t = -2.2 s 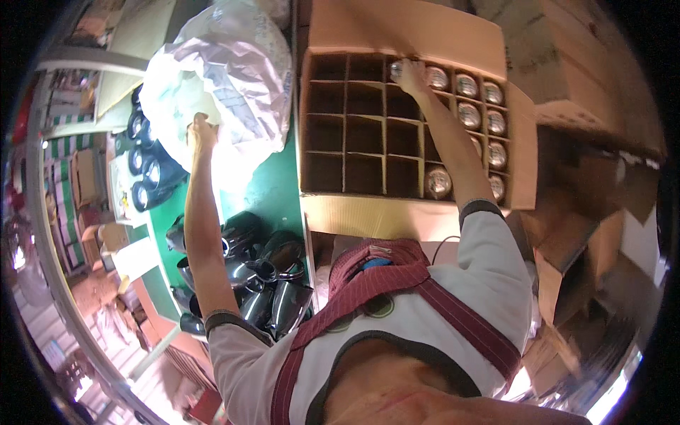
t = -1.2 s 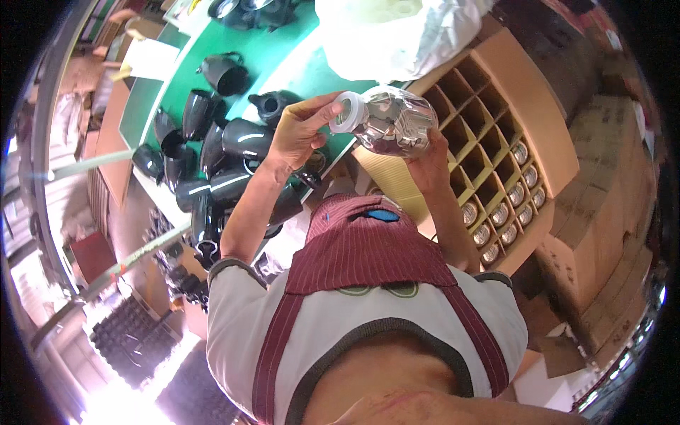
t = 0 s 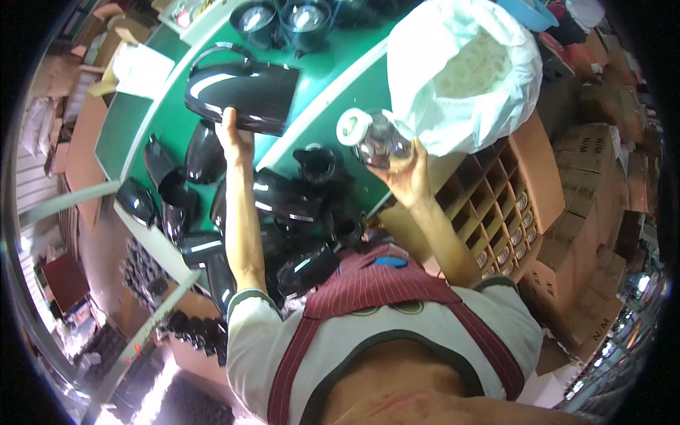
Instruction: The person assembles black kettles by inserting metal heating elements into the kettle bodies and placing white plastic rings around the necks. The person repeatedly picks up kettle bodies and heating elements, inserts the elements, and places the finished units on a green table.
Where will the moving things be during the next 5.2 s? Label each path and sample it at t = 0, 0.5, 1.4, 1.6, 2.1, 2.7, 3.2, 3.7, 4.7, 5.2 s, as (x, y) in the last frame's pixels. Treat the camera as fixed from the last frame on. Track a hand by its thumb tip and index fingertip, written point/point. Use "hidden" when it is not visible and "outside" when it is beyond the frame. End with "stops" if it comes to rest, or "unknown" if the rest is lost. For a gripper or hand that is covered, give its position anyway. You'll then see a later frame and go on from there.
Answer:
shiny silver flask insert: (381, 140) (363, 147) (269, 55) (267, 55) (276, 52) stops
shiny silver flask insert: (510, 249) (510, 249) (510, 249) (510, 249) (510, 249) (495, 248) (493, 245) (488, 228) (254, 117) (274, 115)
black kettle body: (242, 96) (364, 152) (276, 57) (274, 55) (280, 55) stops
black kettle body: (205, 151) (205, 151) (205, 151) (205, 151) (205, 151) (205, 151) (205, 151) (205, 151) (209, 149) (190, 150)
white plastic ring: hidden hidden hidden hidden hidden (435, 89) (425, 208) (478, 222) (231, 117) (250, 114)
left hand: (228, 108)/(230, 92) (388, 228)/(356, 143) (280, 120)/(281, 111) (282, 144)/(281, 132) (436, 82)/(438, 72) (444, 92)/(440, 84) (425, 207)/(425, 198) (474, 219)/(485, 205) (202, 164)/(192, 175) (179, 179)/(168, 167)
right hand: (419, 136)/(387, 126) (413, 177)/(393, 158) (275, 71)/(272, 58) (276, 73)/(268, 58) (468, 204)/(482, 197) (488, 239)/(496, 235) (484, 247)/(502, 241) (496, 242)/(497, 217) (277, 98)/(281, 103) (306, 96)/(292, 102)

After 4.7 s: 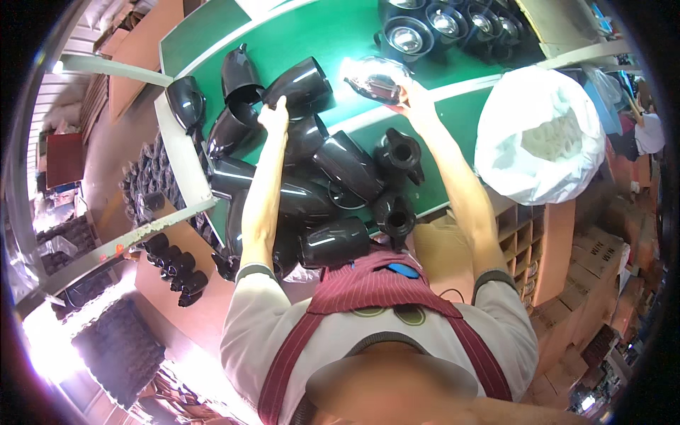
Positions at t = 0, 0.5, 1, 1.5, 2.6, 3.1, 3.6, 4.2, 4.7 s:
shiny silver flask insert: (378, 81) (402, 89) (424, 150) (423, 141) (393, 11) stops
shiny silver flask insert: hidden hidden hidden hidden hidden hidden (469, 291) (511, 310) (470, 214)
black kettle body: (297, 88) (306, 72) (425, 158) (448, 157) (385, 18) stops
white plastic ring: (348, 70) (373, 77) hidden hidden hidden hidden hidden hidden hidden
white plastic ring: hidden hidden hidden hidden hidden hidden hidden (550, 182) (445, 200)
left hand: (285, 97)/(266, 102) (282, 89)/(273, 74) (425, 228)/(420, 174) (441, 224)/(420, 168) (342, 143)/(344, 133) (528, 129)/(535, 124) (494, 84)/(491, 78) (546, 183)/(557, 176) (441, 192)/(448, 178)
right hand: (399, 78)/(397, 85) (431, 92)/(412, 89) (459, 189)/(440, 163) (489, 189)/(486, 161) (370, 82)/(377, 64) (498, 287)/(504, 290) (459, 286)/(479, 286) (505, 317)/(516, 319) (491, 233)/(481, 211)

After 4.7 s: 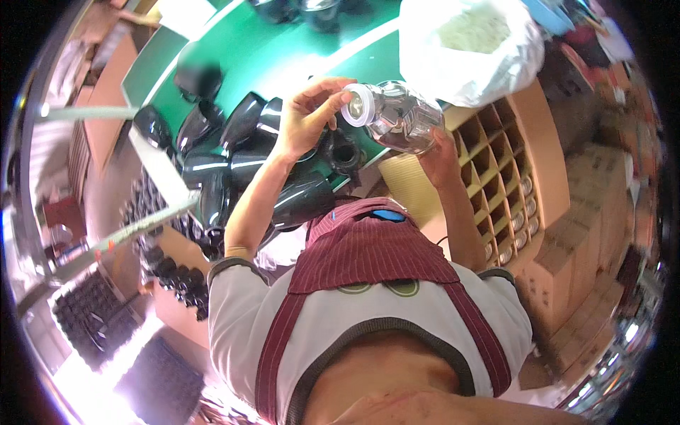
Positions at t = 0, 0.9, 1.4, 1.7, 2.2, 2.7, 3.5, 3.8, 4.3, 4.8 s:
shiny silver flask insert: (402, 117) (336, 98) (364, 108) (334, 87) (374, 93) (328, 51) (282, 17) stops
black kettle body: (243, 120) (250, 121) (279, 103) (334, 89) (369, 96) (313, 28) (285, 20) stops
white plastic ring: (357, 105) (306, 93) (330, 88) (347, 85) hidden hidden hidden hidden hidden hidden
left hand: (347, 98)/(352, 86) (258, 142)/(237, 105) (265, 112)/(295, 73) (365, 122)/(387, 95) (379, 129)/(417, 103) (315, 62)/(287, 18) (293, 62)/(278, 43) (433, 47)/(446, 42) (445, 37)/(450, 30) (446, 25)/(442, 20)
right hand: (433, 127)/(417, 113) (370, 94)/(355, 92) (382, 94)/(356, 88) (400, 124)/(373, 109) (419, 102)/(400, 83) (335, 61)/(339, 40) (302, 47)/(300, 36) (458, 147)/(471, 140) (504, 230)/(512, 235) (505, 214)/(522, 219)

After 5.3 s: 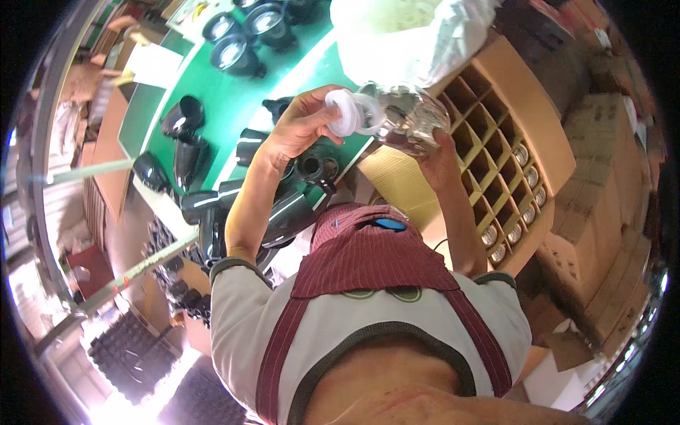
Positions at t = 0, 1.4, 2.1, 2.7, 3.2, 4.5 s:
shiny silver flask insert: (406, 119) (234, 99) (263, 90) (231, 107) hidden (206, 60)
black kettle body: (183, 117) (180, 113) (206, 102) (236, 109) (210, 84) (214, 65)
white plastic ring: (365, 114) (222, 97) (257, 85) hidden hidden hidden
white plastic ring: (341, 113) (189, 126) (182, 127) (192, 156) (197, 133) (336, 238)
left hand: (337, 109)/(351, 94) (185, 115)/(183, 111) (185, 116)/(181, 116) (212, 147)/(189, 117) (202, 115)/(192, 108) (351, 237)/(350, 226)
right hand: (436, 127)/(421, 111) (258, 94)/(260, 89) (298, 87)/(290, 84) (276, 119)/(268, 101) (244, 80)/(243, 63) (366, 145)/(369, 133)

